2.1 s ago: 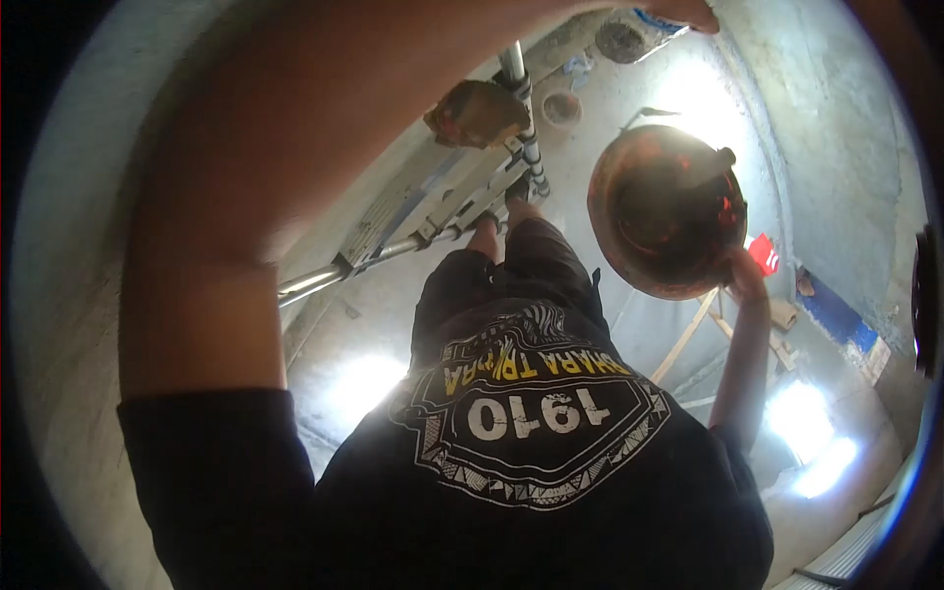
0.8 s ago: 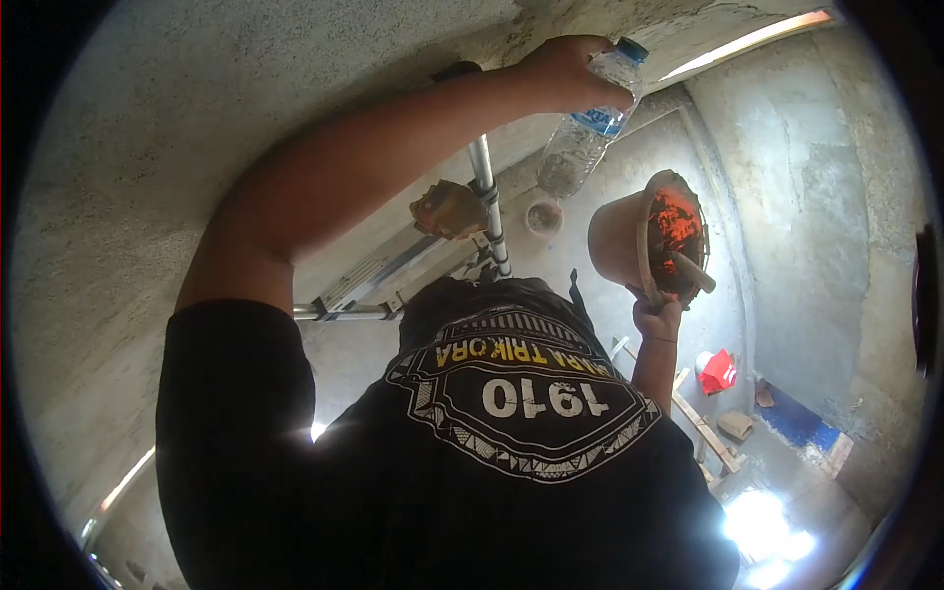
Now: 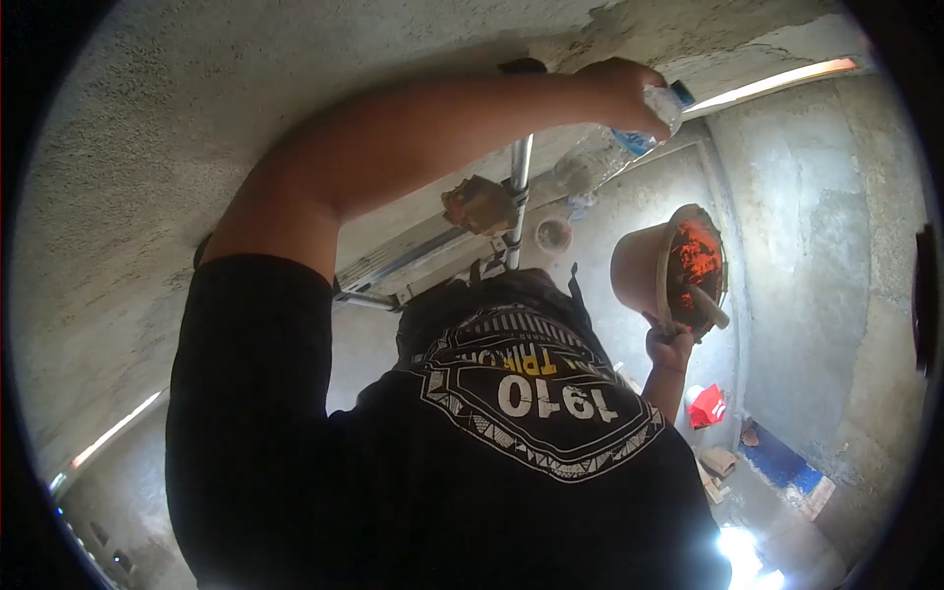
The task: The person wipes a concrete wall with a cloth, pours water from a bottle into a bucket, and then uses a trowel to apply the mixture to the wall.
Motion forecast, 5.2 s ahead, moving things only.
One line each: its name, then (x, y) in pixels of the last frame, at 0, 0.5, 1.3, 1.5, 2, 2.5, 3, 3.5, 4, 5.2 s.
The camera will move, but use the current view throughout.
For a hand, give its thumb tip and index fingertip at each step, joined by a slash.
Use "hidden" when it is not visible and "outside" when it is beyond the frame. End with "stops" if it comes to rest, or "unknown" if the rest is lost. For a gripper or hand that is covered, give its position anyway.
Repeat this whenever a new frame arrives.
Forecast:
cement-stained orange bucket: (673, 271) (664, 264) (653, 241) (653, 233) (651, 209) (651, 216) (648, 216) (644, 221) (647, 222) (638, 222)
clear plastic water bottle: (619, 143) (653, 131) (630, 156) (562, 189) (351, 283) (324, 278) (337, 260) (352, 207) (331, 240) (343, 244)
cement trowel: (699, 298) (686, 296) (674, 274) (685, 261) (691, 228) (692, 236) (688, 237) stops
left hand: (658, 142)/(656, 88) (655, 150)/(667, 103) (637, 170)/(649, 112) (573, 231)/(574, 157) (357, 268)/(310, 239) (336, 261)/(268, 245) (361, 264)/(277, 244) (386, 218)/(331, 202) (379, 257)/(338, 244) (347, 277)/(298, 264)
right hand: (674, 320)/(664, 305) (662, 318)/(653, 300) (651, 288)/(646, 271) (656, 281)/(646, 267) (676, 250)/(660, 241) (672, 266)/(656, 255) (666, 257)/(659, 244) (655, 275)/(653, 258) stops

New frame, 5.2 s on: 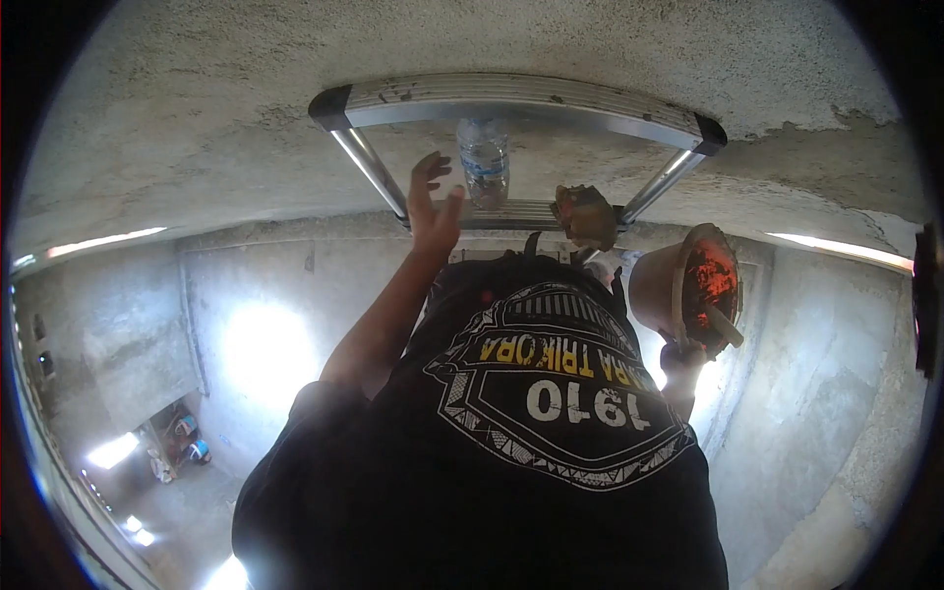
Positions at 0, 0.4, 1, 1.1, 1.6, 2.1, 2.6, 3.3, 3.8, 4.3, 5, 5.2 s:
cement-stained orange bucket: (687, 291) (684, 288) (680, 284) (680, 284) (684, 283) (688, 279) (691, 279) (738, 280) (762, 284) (760, 270) (770, 263) (773, 259)
clear plastic water bottle: (484, 162) (484, 162) (431, 168) (436, 168) (447, 174) stops
cement trowel: (715, 319) (713, 317) (711, 312) (711, 311) (716, 310) (716, 309) (718, 315) (752, 302) (781, 310) (772, 297) (764, 272) (775, 276)
left hand: (471, 188)/(435, 155) (472, 189)/(438, 159) (460, 199)/(422, 173) (461, 199)/(418, 173) (439, 225)/(389, 194) (423, 288)/(473, 241) (544, 526)/(608, 580) (712, 232)/(707, 191) (742, 259)/(733, 252) (733, 239)/(736, 230) (750, 217)/(758, 207) (747, 218)/(750, 200)
right hand: (681, 340)/(679, 331) (675, 341)/(678, 329) (674, 336)/(674, 324) (674, 334)/(673, 325) (679, 333)/(678, 322) (688, 327)/(685, 313) (680, 326)/(679, 312) (714, 335)/(718, 325) (723, 345)/(724, 331) (772, 358)/(795, 364) (755, 314)/(765, 304) (770, 318)/(781, 313)

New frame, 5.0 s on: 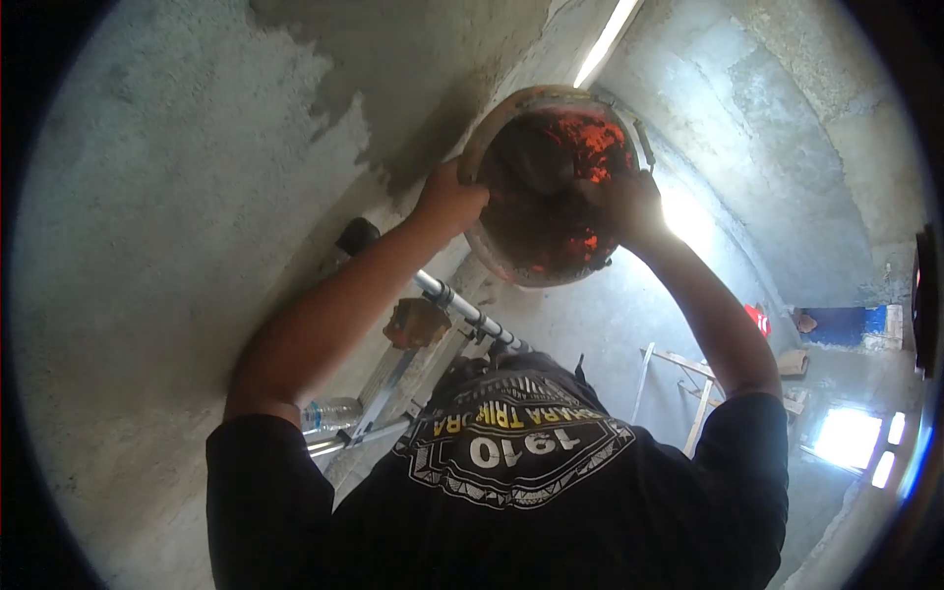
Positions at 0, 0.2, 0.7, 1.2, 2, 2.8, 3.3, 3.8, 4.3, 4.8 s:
cement-stained orange bucket: (549, 186) (549, 175) (559, 192) (559, 194) (565, 226) (562, 235) (562, 221) (550, 222) stops
cement trowel: (568, 176) (575, 172) (562, 247) (552, 245) (564, 252) (579, 268) (589, 266) (572, 233) (550, 254) (548, 257)
left hand: (485, 191)/(486, 166) (486, 193)/(478, 167) (494, 189)/(495, 166) (494, 178)/(497, 155) (505, 191)/(513, 171) (507, 202)/(515, 185) (504, 193)/(512, 173) (499, 191)/(505, 164) (501, 198)/(505, 173) (508, 187)/(501, 172)
right hand: (604, 211)/(600, 192) (613, 203)/(616, 186) (594, 252)/(602, 256) (564, 251)/(565, 234) (591, 272)/(592, 257) (598, 294)/(596, 275) (600, 277)/(588, 264) (592, 260)/(591, 249) (560, 265)/(558, 268) (572, 264)/(559, 275)

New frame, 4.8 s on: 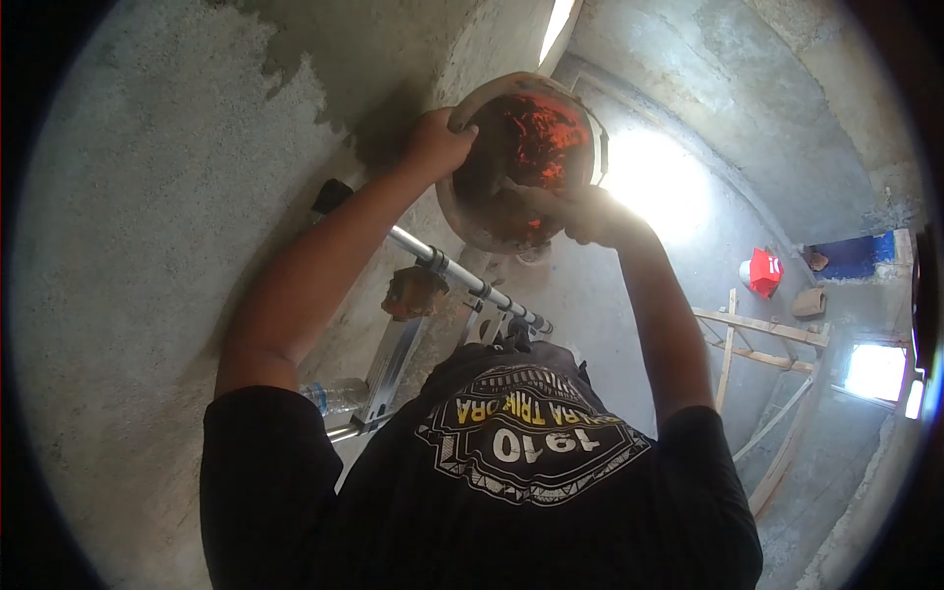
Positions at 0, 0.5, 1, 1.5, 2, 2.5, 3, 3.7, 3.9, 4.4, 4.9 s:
cement-stained orange bucket: (521, 162) (519, 145) (526, 162) (513, 177) (508, 183) (503, 184) (496, 186) (493, 189) (493, 190) (494, 186) (501, 183)
cement trowel: (531, 196) (572, 168) (603, 48) (534, 8) (508, 2) outside (502, 2) (508, 3) outside outside outside
left hand: (474, 130)/(467, 120) (462, 115)/(453, 115) (480, 135)/(464, 131) (463, 151)/(448, 134) (459, 155)/(446, 137) stops
right hand: (556, 198)/(546, 213) (628, 224)/(602, 229) (644, 134)/(610, 138) (555, 58)/(534, 65) (521, 38)/(507, 48) outside (511, 27)/(493, 36) (515, 27)/(494, 34) (508, 11)/(486, 16) (520, 17)/(502, 20) outside

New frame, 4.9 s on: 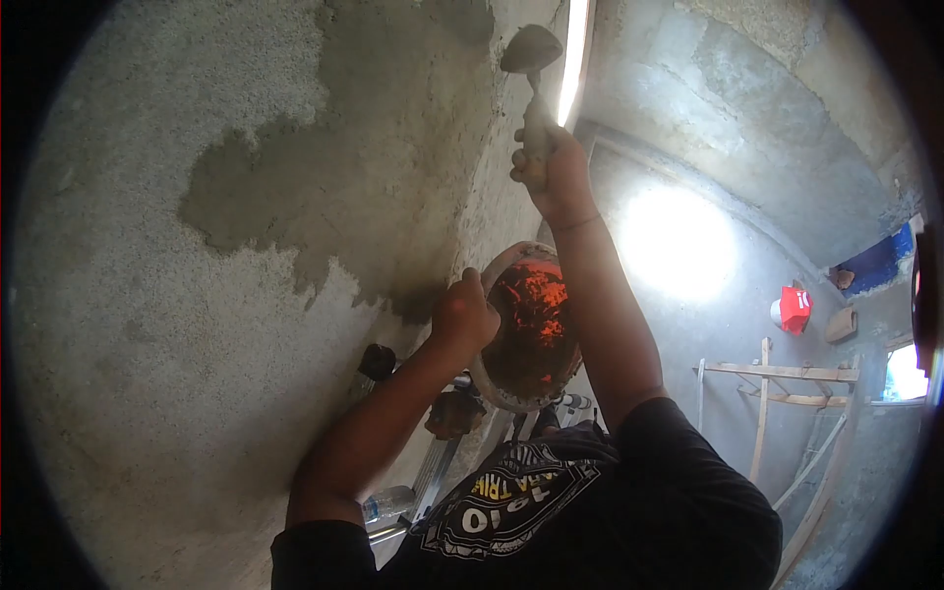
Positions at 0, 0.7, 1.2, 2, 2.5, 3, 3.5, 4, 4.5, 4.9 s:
cement-stained orange bucket: (528, 326) (530, 325) (529, 326) (525, 336) (525, 335) (528, 332) (536, 321) (561, 320) (561, 319) (556, 333)
cement trowel: (533, 66) (541, 41) (522, 50) (500, 101) (513, 101) (509, 75) (602, 298) (575, 301) (588, 319) (584, 354)
left hand: (484, 305)/(471, 286) (487, 306)/(473, 284) (488, 307)/(477, 286) (486, 306)/(476, 286) (485, 304)/(475, 283) (485, 304)/(474, 285) (485, 298)/(475, 280) (511, 304)/(502, 287) (510, 299)/(503, 280) (511, 307)/(505, 285)
right hand: (547, 118)/(523, 123) (552, 88)/(539, 99) (536, 96)/(527, 113) (484, 150)/(493, 136) (512, 127)/(504, 135) (521, 117)/(513, 124) (642, 351)/(633, 332) (599, 338)/(603, 319) (597, 342)/(598, 317) (594, 373)/(586, 349)

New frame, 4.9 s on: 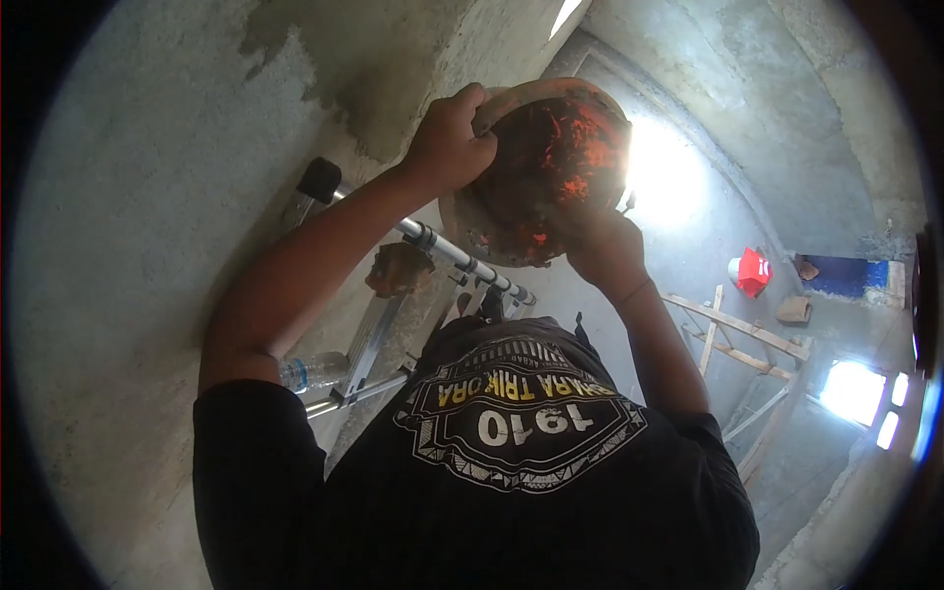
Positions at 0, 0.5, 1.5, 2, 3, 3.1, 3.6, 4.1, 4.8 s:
cement-stained orange bucket: (534, 173) (530, 176) (537, 177) (543, 204) (540, 192) (539, 189) (537, 182) (536, 180) (538, 169)
left hand: (488, 135)/(484, 111) (487, 138)/(479, 113) (493, 130)/(483, 109) (500, 151)/(493, 130) (494, 142)/(488, 122) (494, 140)/(487, 121) (489, 135)/(482, 117) (491, 134)/(484, 113) (484, 128)/(479, 106)
right hand: (567, 234)/(560, 207) (557, 230)/(556, 201) (590, 241)/(595, 231) (563, 253)/(569, 217) (587, 250)/(573, 233) (578, 246)/(583, 240) (560, 246)/(567, 236) (561, 231)/(569, 225) (575, 247)/(568, 230)

